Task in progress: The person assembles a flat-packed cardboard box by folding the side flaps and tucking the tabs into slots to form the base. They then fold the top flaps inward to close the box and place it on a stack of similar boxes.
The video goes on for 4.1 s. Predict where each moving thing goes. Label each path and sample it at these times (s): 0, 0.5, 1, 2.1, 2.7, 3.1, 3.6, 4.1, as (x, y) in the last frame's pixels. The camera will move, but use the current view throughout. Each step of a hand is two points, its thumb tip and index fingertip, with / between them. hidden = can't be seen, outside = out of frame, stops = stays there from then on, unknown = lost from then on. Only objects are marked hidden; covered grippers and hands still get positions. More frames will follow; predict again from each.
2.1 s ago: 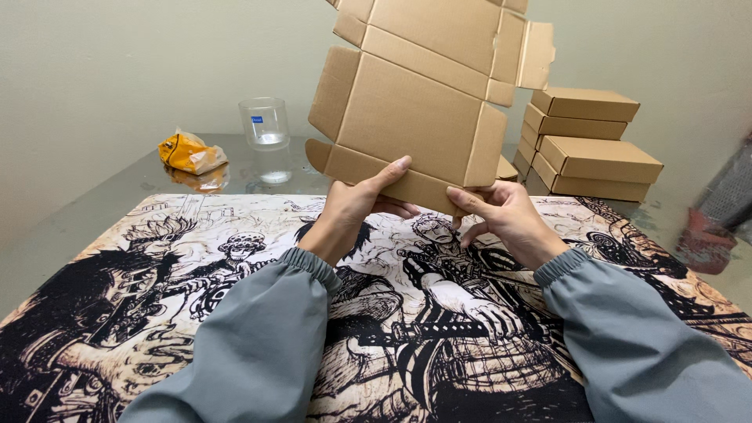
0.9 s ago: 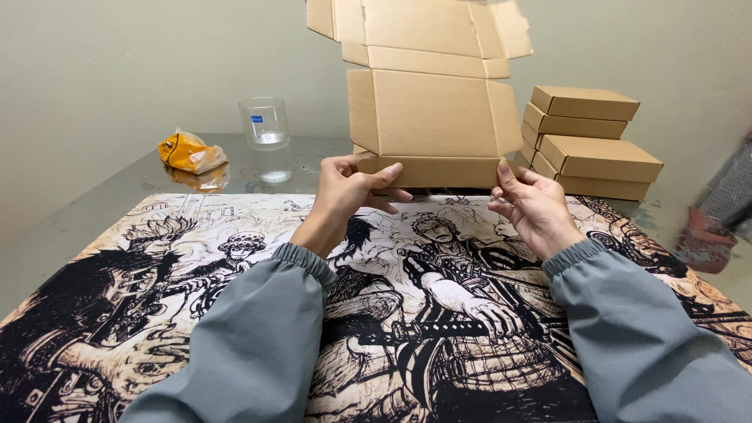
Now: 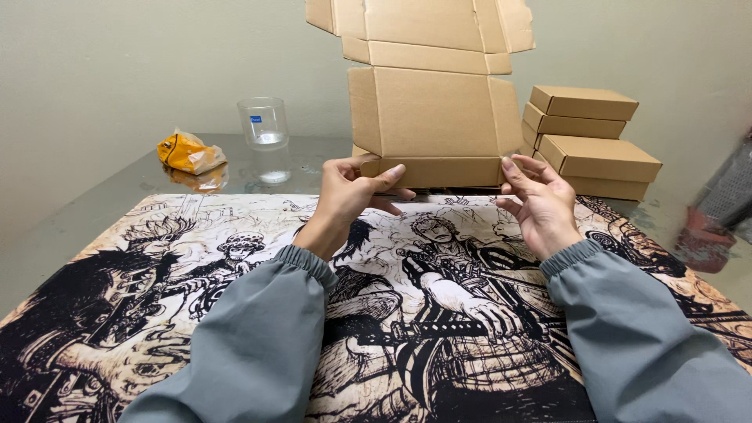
flat brown cardboard box blank: (428, 58) (437, 48) (440, 46) (431, 61) (435, 62) (425, 85) (425, 78) (410, 101)
left hand: (406, 170)/(403, 165) (402, 157)/(405, 153) (401, 154)/(409, 157) (401, 166)/(394, 159) (404, 167)/(395, 160) (395, 162)/(394, 162) (394, 152)/(392, 162) (418, 174)/(410, 177)
right hand: (506, 159)/(514, 160) (506, 160)/(504, 171) (514, 145)/(512, 156) (510, 151)/(505, 154) (485, 163)/(485, 168) (498, 157)/(497, 160) (482, 165)/(484, 164) (494, 151)/(504, 165)

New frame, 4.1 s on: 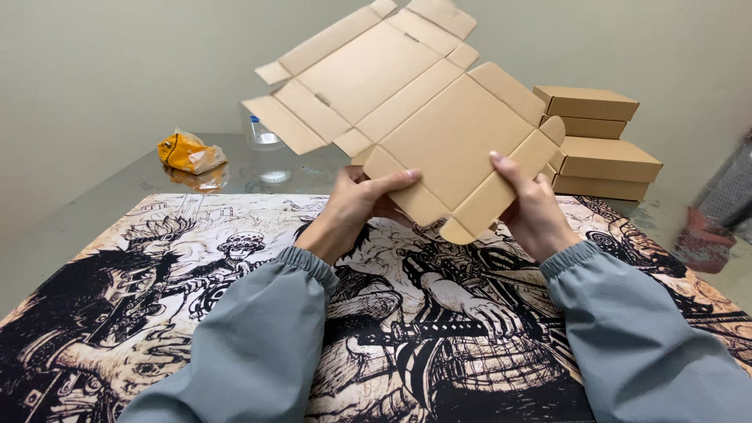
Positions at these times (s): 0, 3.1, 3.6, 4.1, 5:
flat brown cardboard box blank: (410, 101) (387, 119) (381, 119) (365, 103) (385, 113)
left hand: (418, 174)/(411, 177) (425, 194)/(407, 187) (420, 192)/(404, 186) (413, 183)/(396, 176) (406, 180)/(392, 181)

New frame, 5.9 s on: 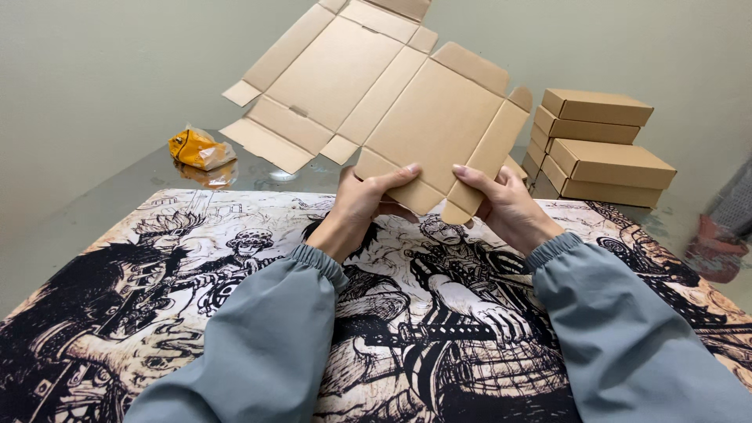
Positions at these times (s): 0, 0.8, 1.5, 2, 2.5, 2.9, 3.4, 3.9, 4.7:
flat brown cardboard box blank: (383, 95) (352, 107) (340, 111) (339, 108) (372, 129) (454, 116) (469, 107) (482, 111) (463, 99)
left hand: (422, 169)/(406, 175) (430, 178)/(402, 176) (421, 167)/(388, 166) (424, 169)/(393, 172) (285, 295)/(286, 299) (355, 159)/(379, 163) (401, 149)/(387, 157) (416, 160)/(400, 165) (391, 155)/(381, 158)
right hand: (453, 163)/(455, 167) (456, 164)/(450, 190) (458, 161)/(455, 182) (454, 159)/(448, 181) (489, 149)/(489, 155) (562, 130)/(555, 137) (568, 132)/(561, 143) (584, 133)/(581, 146) (535, 128)/(550, 148)

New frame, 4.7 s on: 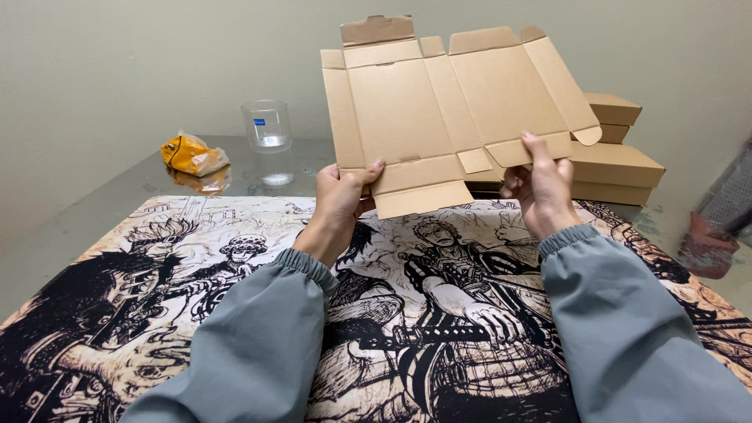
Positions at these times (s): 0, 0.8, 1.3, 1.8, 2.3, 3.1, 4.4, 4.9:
flat brown cardboard box blank: (454, 102) (453, 100) (455, 101) (458, 106) (459, 108) (450, 77) (437, 94) (444, 87)
left hand: (383, 159)/(373, 162) (384, 156)/(372, 160) (389, 158)/(376, 162) (394, 162)/(379, 166) (415, 176)/(391, 175) (406, 159)/(382, 155) (416, 167)/(389, 171) (403, 156)/(394, 171)
right hand: (525, 130)/(541, 150) (514, 131)/(525, 146) (498, 138)/(513, 154) (477, 153)/(483, 164) (464, 162)/(471, 165) (444, 186)/(440, 189) (443, 183)/(444, 181) (485, 140)/(467, 155)

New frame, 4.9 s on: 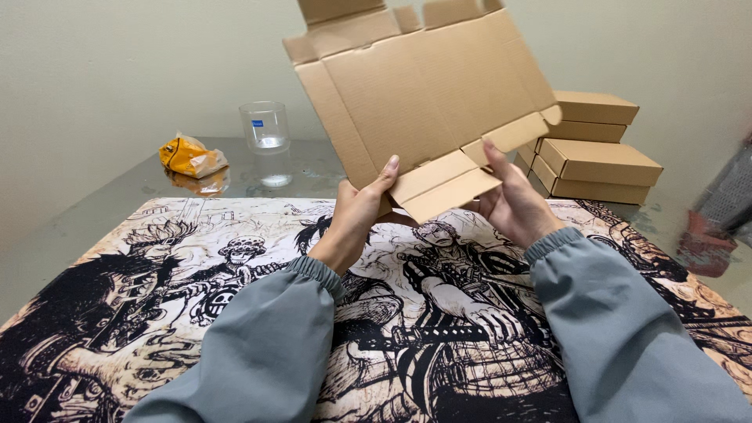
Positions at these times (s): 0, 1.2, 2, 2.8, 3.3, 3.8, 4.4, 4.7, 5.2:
flat brown cardboard box blank: (441, 89) (442, 132) (433, 179) (438, 176) (388, 127) (398, 142) (401, 150) stops
left hand: (400, 158)/(392, 172) (365, 146)/(367, 166) (320, 134)/(377, 153) (376, 171)/(369, 157) (376, 171)/(360, 163) (370, 160)/(340, 166) (373, 165)/(353, 168) (373, 165)/(345, 168) (372, 163)/(342, 169)
right hand: (482, 141)/(464, 156) (472, 162)/(486, 157) (476, 185)/(490, 181) (505, 168)/(494, 179) (567, 117)/(502, 125) (505, 144)/(504, 150) (511, 150)/(512, 159) stops

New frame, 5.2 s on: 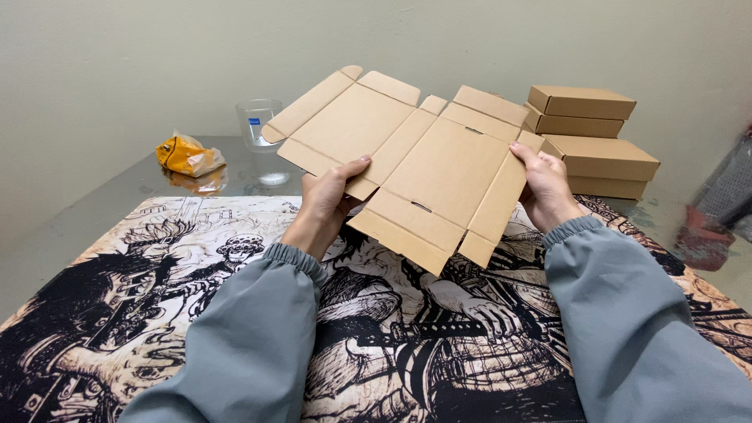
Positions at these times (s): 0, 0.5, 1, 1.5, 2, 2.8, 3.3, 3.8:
flat brown cardboard box blank: (399, 147) (394, 143) (391, 139) (388, 136) (381, 129) (401, 142) (396, 129) (415, 133)
left hand: (370, 159)/(340, 166) (367, 160)/(337, 164) (359, 153)/(328, 164) (359, 151)/(328, 164) (330, 144)/(308, 164) (284, 144)/(281, 156) (337, 147)/(319, 165) (367, 149)/(353, 168)
right hand: (510, 142)/(511, 149) (492, 146)/(495, 155) (485, 148)/(489, 156) (477, 152)/(478, 160) (472, 169)/(470, 175) (495, 181)/(489, 182) (486, 175)/(481, 172) (503, 153)/(502, 159)

